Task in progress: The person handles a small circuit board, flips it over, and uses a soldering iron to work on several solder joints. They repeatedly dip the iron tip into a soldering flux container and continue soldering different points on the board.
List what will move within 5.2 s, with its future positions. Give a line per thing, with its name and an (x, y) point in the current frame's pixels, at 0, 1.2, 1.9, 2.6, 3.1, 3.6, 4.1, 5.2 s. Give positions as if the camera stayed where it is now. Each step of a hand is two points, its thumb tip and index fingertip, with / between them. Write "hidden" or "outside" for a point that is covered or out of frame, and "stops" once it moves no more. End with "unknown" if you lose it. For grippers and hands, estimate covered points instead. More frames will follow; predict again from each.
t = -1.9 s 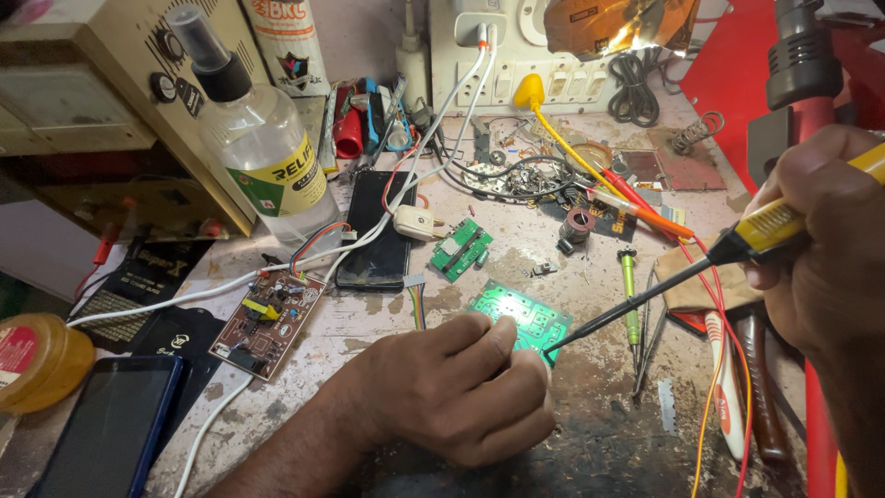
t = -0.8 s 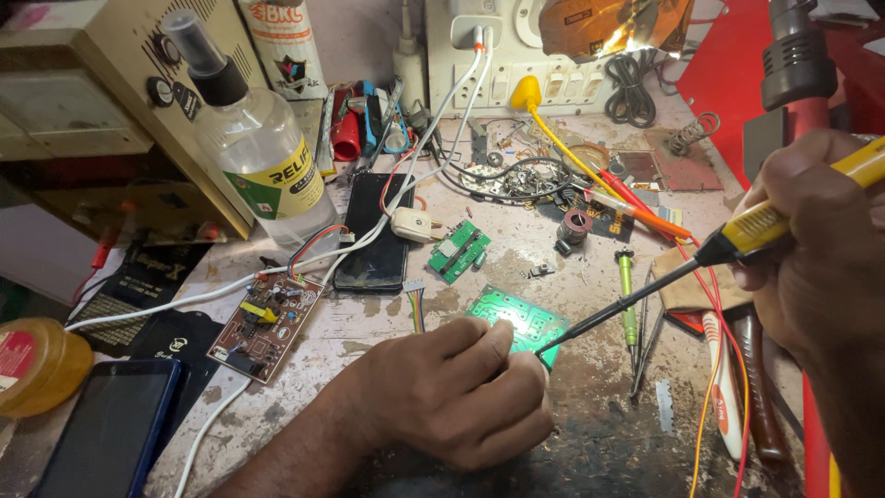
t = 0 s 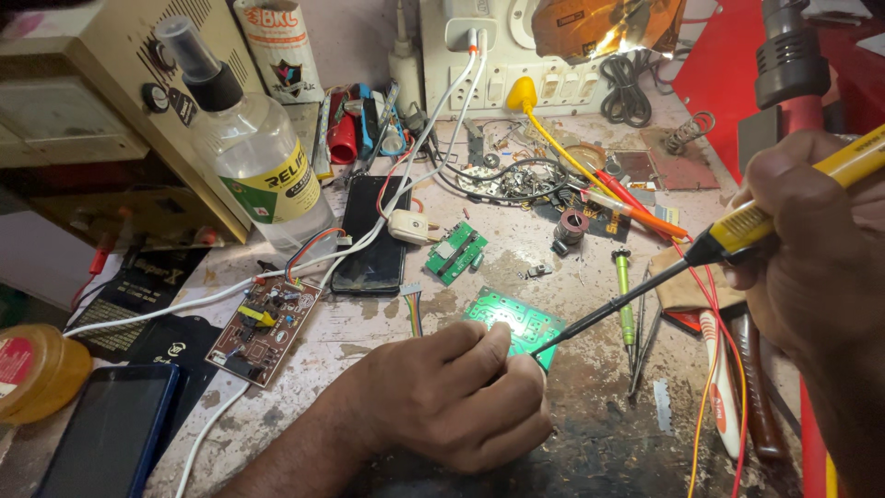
green and brown circuit board with ribbon cable: (512, 329) (510, 329) (509, 329) (503, 323) (503, 324) (461, 286) (509, 325) (523, 335)
yellow soldering iron: (733, 232) (743, 233) (739, 232) (742, 226) (734, 231) (816, 180) (827, 168) (646, 255)
left hand: (514, 398)/(500, 394) (510, 397)/(499, 396) (513, 391)/(497, 395) (509, 379)/(500, 384) (508, 382)/(501, 380) (493, 309)/(443, 276) (535, 371)/(487, 325) (542, 392)/(493, 336)
right hand: (773, 172)/(768, 199) (785, 163)/(783, 208) (784, 161)/(772, 212) (783, 155)/(769, 194) (782, 159)/(769, 193) (839, 184)/(811, 215) (855, 207)/(838, 241) (591, 361)/(640, 286)

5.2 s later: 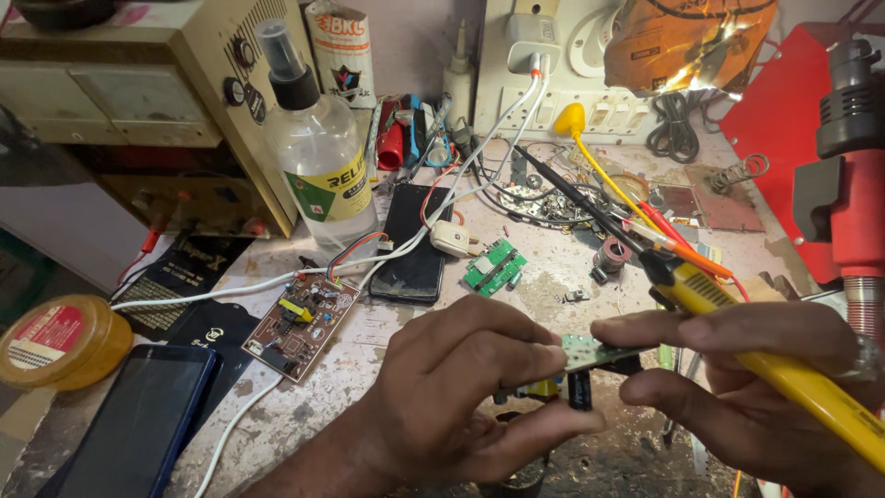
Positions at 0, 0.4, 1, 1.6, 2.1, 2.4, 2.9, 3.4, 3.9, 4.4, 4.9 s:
green and brown circuit board with ribbon cable: (570, 362) (562, 363) (573, 320) (573, 313) (575, 310) (574, 303) (579, 305) (581, 304) (580, 303) (581, 306) (571, 309)
yellow soldering iron: (705, 295) (721, 309) (723, 298) (722, 294) (718, 284) (706, 283) (712, 282) (716, 284) (714, 282) (701, 284) (667, 282)
left hand: (587, 423)/(545, 361) (578, 419)/(539, 326) (563, 363)/(513, 292) (545, 331)/(534, 310) (551, 330)/(536, 301) (560, 325)/(542, 299) (555, 325)/(545, 286) (562, 326)/(546, 295) (560, 318)/(550, 289) (548, 317)/(549, 292) (550, 323)/(567, 269)
right hand: (636, 397)/(698, 325) (639, 412)/(713, 341) (693, 335)/(601, 344) (630, 389)/(657, 308) (615, 382)/(690, 301) (611, 377)/(692, 297) (611, 378)/(713, 296) (614, 380)/(711, 296) (612, 380)/(708, 298) (600, 374)/(697, 293) (582, 354)/(653, 303)

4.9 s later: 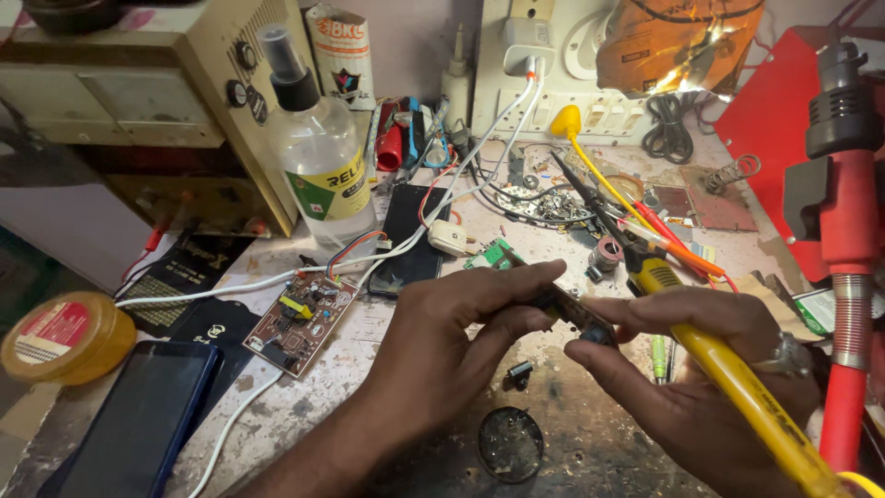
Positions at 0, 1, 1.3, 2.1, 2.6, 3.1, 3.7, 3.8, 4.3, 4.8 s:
green and brown circuit board with ribbon cable: (564, 304) (578, 333) (583, 340) (590, 346) (593, 356) (475, 269) (486, 303) (478, 307) (501, 268) (492, 269)
yellow soldering iron: (658, 278) (694, 287) (708, 287) (712, 286) (719, 284) (803, 198) (838, 342) (848, 365) (739, 362) (733, 364)
left hand: (543, 318)/(560, 265) (547, 364)/(560, 288) (557, 373)/(565, 297) (562, 382)/(561, 311) (557, 382)/(558, 316) (417, 229)/(470, 218) (441, 275)/(494, 255) (439, 283)/(498, 260) (473, 235)/(525, 233) (464, 241)/(514, 231)
right hand: (575, 350)/(644, 298) (615, 378)/(694, 304) (634, 380)/(707, 306) (637, 379)/(732, 302) (688, 348)/(706, 300) (867, 223)/(792, 218) outside/(823, 350) outside/(837, 381) (796, 356)/(744, 364) (793, 359)/(750, 368)

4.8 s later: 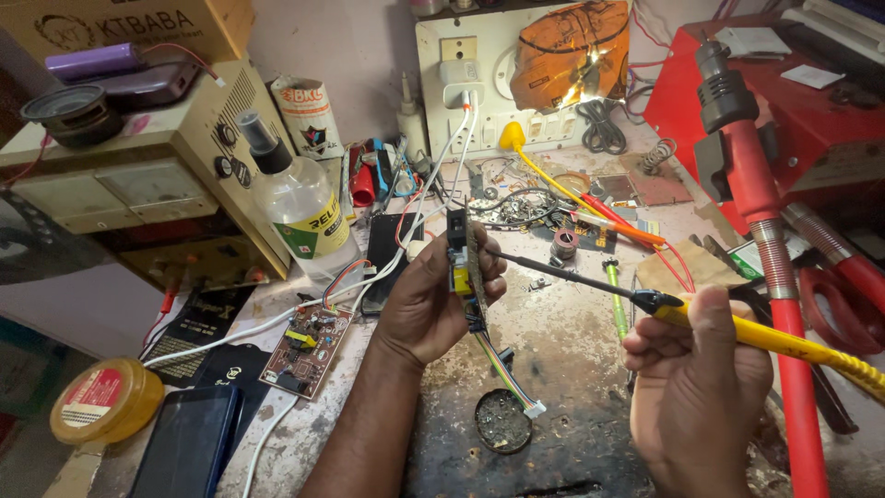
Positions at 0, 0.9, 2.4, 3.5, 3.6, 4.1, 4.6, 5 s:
green and brown circuit board with ribbon cable: (465, 268) (468, 273) (471, 275) (580, 282) (581, 289) (598, 308) (603, 286) (606, 298)
yellow soldering iron: (678, 310) (669, 313) (680, 312) (720, 293) (716, 292) (731, 276) (747, 281) (760, 294)
left hand: (436, 249)/(478, 233) (439, 251)/(480, 235) (436, 248)/(479, 237) (559, 298)/(561, 247) (573, 311)/(570, 253) (610, 348)/(598, 242) (619, 350)/(569, 225) (610, 341)/(576, 245)
right hand: (720, 295)/(692, 310) (712, 295)/(679, 315) (726, 298)/(691, 317) (642, 337)/(721, 297) (639, 340)/(715, 295) (650, 335)/(733, 289) (655, 329)/(747, 297) (659, 337)/(768, 304)

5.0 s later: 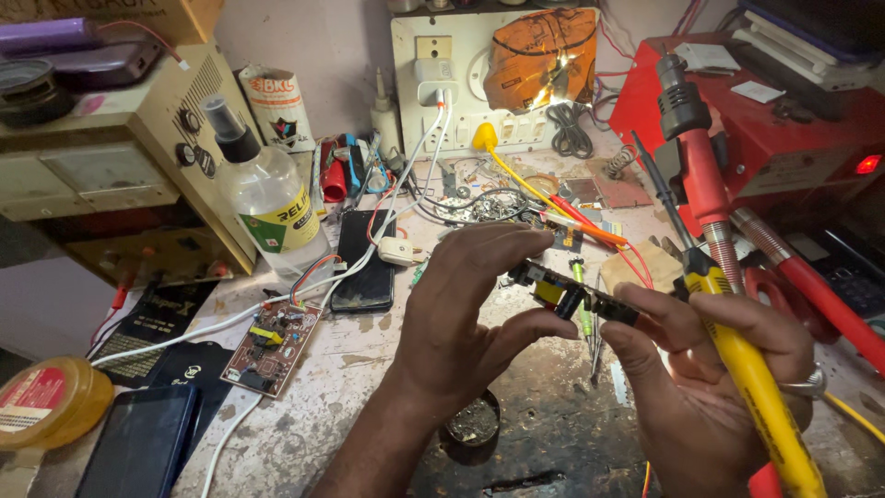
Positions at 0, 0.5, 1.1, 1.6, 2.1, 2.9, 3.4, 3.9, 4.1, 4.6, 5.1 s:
green and brown circuit board with ribbon cable: (570, 292) (583, 264) (585, 274) (582, 275) (584, 279) (594, 336) (566, 316) (486, 287) (480, 284) (470, 286) (469, 285)
yellow soldering iron: (709, 288) (736, 277) (735, 294) (723, 295) (724, 300) (734, 329) (724, 305) (717, 171) (702, 187) (681, 216) (669, 211)
left hand: (572, 333)/(541, 238) (585, 325)/(513, 224) (607, 331)/(579, 280) (597, 327)/(579, 282) (600, 333)/(577, 282) (595, 393)/(569, 322) (560, 382)/(533, 337) (479, 342)/(474, 325) (479, 330)/(470, 323) (475, 335)/(467, 327) (471, 335)/(465, 326)
right hand: (619, 330)/(716, 297) (633, 314)/(736, 290) (644, 338)/(757, 313) (633, 340)/(739, 323) (631, 346)/(743, 320) (640, 383)/(751, 352) (687, 354)/(737, 312) (704, 185)/(705, 174) (694, 186)/(684, 185) (713, 188)/(677, 216) (703, 184)/(668, 219)

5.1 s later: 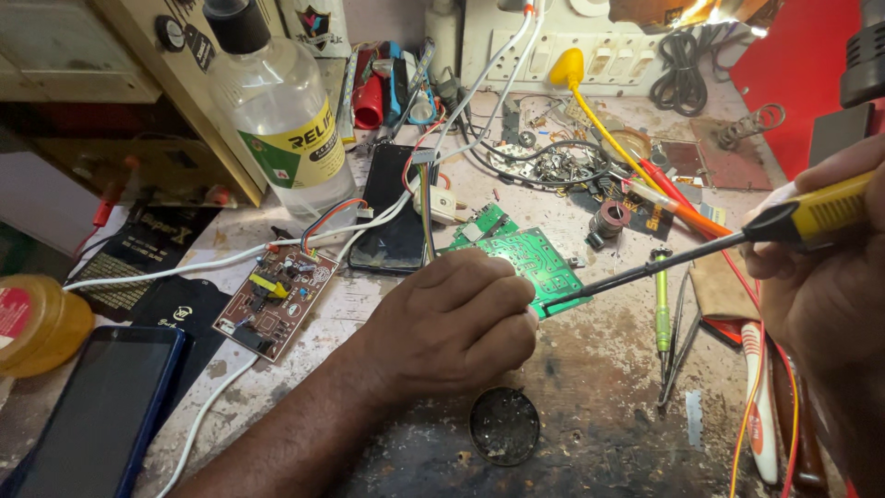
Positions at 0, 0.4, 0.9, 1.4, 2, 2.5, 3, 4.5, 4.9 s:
yellow soldering iron: (816, 213) (809, 212) (791, 208) (791, 208) (789, 207) (784, 201) (788, 197) (773, 201) (774, 200)
right hand: outside/(810, 224) (879, 183)/(807, 220) (871, 174)/(798, 215) (867, 173)/(790, 210) (868, 165)/(795, 204) (855, 159)/(790, 212) (849, 150)/(790, 199) (848, 149)/(773, 198) (851, 154)/(777, 203)

